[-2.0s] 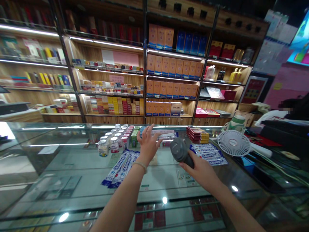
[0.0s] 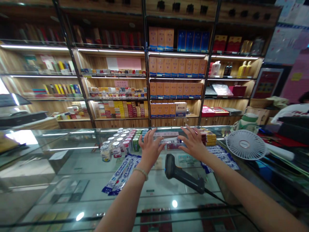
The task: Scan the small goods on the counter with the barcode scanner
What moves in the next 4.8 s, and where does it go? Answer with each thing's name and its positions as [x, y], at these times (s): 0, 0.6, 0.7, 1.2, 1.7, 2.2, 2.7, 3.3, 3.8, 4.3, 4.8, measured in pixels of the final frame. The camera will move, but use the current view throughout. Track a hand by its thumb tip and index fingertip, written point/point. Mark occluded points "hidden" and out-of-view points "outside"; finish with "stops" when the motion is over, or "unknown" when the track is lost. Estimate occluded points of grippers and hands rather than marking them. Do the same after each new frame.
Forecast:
long blue-and-white candy packet: [169, 140] [174, 142] [174, 142] [175, 141] [174, 141] [180, 137] [222, 142] [228, 149] [228, 149] [214, 154] [214, 154]
left hand: [163, 144]/[163, 140] [167, 146]/[166, 142] [167, 145]/[167, 142] [167, 146]/[167, 138] [165, 144]/[165, 139] [169, 142]/[169, 137] [205, 149]/[204, 143] [212, 159]/[213, 156] [212, 161]/[212, 157] [215, 157]/[213, 145] [197, 151]/[193, 140]
right hand: [180, 146]/[178, 139] [182, 144]/[180, 141] [182, 142]/[181, 141] [183, 141]/[182, 141] [184, 141]/[185, 140] [191, 135]/[191, 137] [229, 139]/[227, 140] [237, 154]/[236, 155] [237, 154]/[235, 155] [231, 150]/[230, 139] [210, 148]/[208, 135]

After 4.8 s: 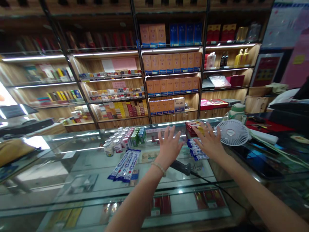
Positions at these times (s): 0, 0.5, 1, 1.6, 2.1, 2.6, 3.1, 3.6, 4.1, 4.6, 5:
long blue-and-white candy packet: [125, 164] [125, 164] [125, 164] [125, 164] [127, 164] [132, 164] [144, 149] [160, 135] [165, 134] [165, 137] [166, 135]
left hand: [184, 142]/[181, 133] [150, 145]/[148, 137] [126, 155]/[125, 148] [132, 175]/[128, 167] [133, 177]/[130, 170] [130, 175]/[129, 173] [136, 154]/[136, 154] [152, 137]/[153, 137] [156, 136]/[157, 136] [160, 139]/[161, 139] [163, 140]/[162, 133]
right hand: [195, 138]/[193, 127] [163, 141]/[160, 130] [139, 152]/[134, 142] [138, 159]/[130, 156] [140, 158]/[138, 158] [144, 154]/[143, 154] [156, 141]/[157, 141] [171, 132]/[171, 131] [174, 135]/[174, 132] [170, 138]/[170, 135] [169, 138]/[171, 134]

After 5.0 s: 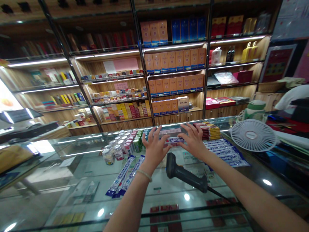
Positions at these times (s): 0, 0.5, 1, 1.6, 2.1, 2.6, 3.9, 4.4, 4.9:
black barcode scanner: [185, 175] [185, 175] [185, 175] [185, 175] [185, 175] [185, 175] [182, 157] [187, 154] [178, 162]
long blue-and-white candy packet: [175, 140] [174, 140] [173, 138] [172, 141] [173, 140] [172, 140] [165, 138] stops
left hand: [171, 145]/[169, 137] [168, 143]/[167, 141] [165, 142]/[163, 142] [168, 144]/[166, 145] [170, 145]/[169, 138] [165, 145]/[165, 139] [159, 143]/[159, 138] stops
right hand: [178, 142]/[179, 137] [178, 143]/[178, 139] [185, 137]/[185, 136] [180, 142]/[179, 138] [178, 143]/[179, 137] [183, 142]/[183, 136] [180, 168]/[181, 159] [181, 163]/[185, 158] [179, 169]/[181, 161]

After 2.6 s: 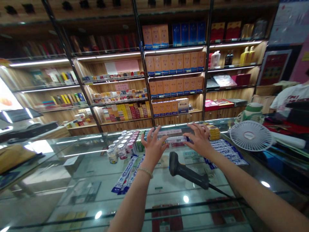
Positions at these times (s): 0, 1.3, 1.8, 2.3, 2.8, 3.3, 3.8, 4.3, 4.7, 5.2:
black barcode scanner: [187, 173] [184, 156] [188, 153] [179, 160] [175, 165] [183, 167] stops
long blue-and-white candy packet: [175, 139] [169, 137] [168, 137] [168, 136] [169, 137] [169, 136] [169, 137] [174, 141] [175, 139] [176, 136]
left hand: [168, 144]/[167, 138] [162, 142]/[162, 138] [162, 143]/[162, 137] [162, 143]/[162, 137] [162, 143]/[162, 137] [163, 143]/[163, 137] [164, 144]/[164, 138] [168, 144]/[168, 139] [170, 144]/[168, 145] [165, 140]/[163, 139]
right hand: [185, 141]/[185, 136] [183, 165]/[183, 157] [184, 160]/[188, 156] [181, 166]/[183, 160] [174, 172]/[179, 162] [175, 162]/[176, 151] [180, 143]/[177, 135] [182, 141]/[181, 138] [184, 139]/[183, 139] [190, 134]/[189, 135]

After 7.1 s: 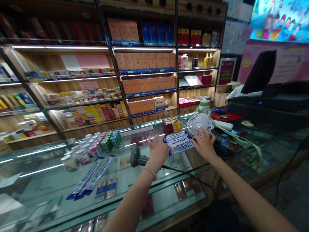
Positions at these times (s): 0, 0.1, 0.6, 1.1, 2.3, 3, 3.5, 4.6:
long blue-and-white candy packet: [86, 178] [86, 178] [86, 178] [86, 178] [86, 178] [86, 178] [87, 177] [129, 142]
left hand: [168, 148]/[168, 149] [169, 149]/[168, 150] [168, 148]/[168, 145] [172, 146]/[169, 135] [106, 155]/[103, 146] [90, 188]/[84, 186] [94, 193]/[90, 192] [119, 149]/[118, 148]
right hand: [193, 139]/[194, 140] [192, 140]/[194, 141] [192, 141]/[192, 138] [189, 141]/[188, 132] [123, 148]/[122, 139] [109, 166]/[102, 162] [113, 167]/[110, 166] [144, 137]/[145, 136]

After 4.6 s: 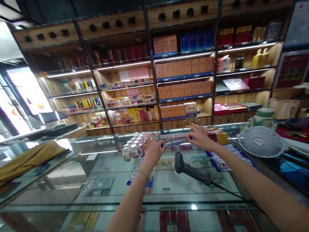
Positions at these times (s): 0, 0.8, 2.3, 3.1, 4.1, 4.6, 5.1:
black barcode scanner: [191, 171] [191, 171] [191, 171] [191, 171] [191, 171] [191, 171] [188, 159]
long blue-and-white candy packet: [176, 143] [184, 140] [183, 141] [185, 141] [180, 138] [179, 138] [177, 136]
left hand: [166, 147]/[165, 146] [174, 143]/[173, 143] [179, 146]/[177, 146] [178, 145]/[179, 140] [172, 143]/[172, 139] [171, 142]/[171, 138] [169, 141]/[169, 137]
right hand: [188, 140]/[188, 140] [194, 141]/[193, 137] [191, 143]/[191, 139] [189, 144]/[190, 139] [189, 146]/[187, 133] [181, 173]/[185, 161] [187, 165]/[189, 156]

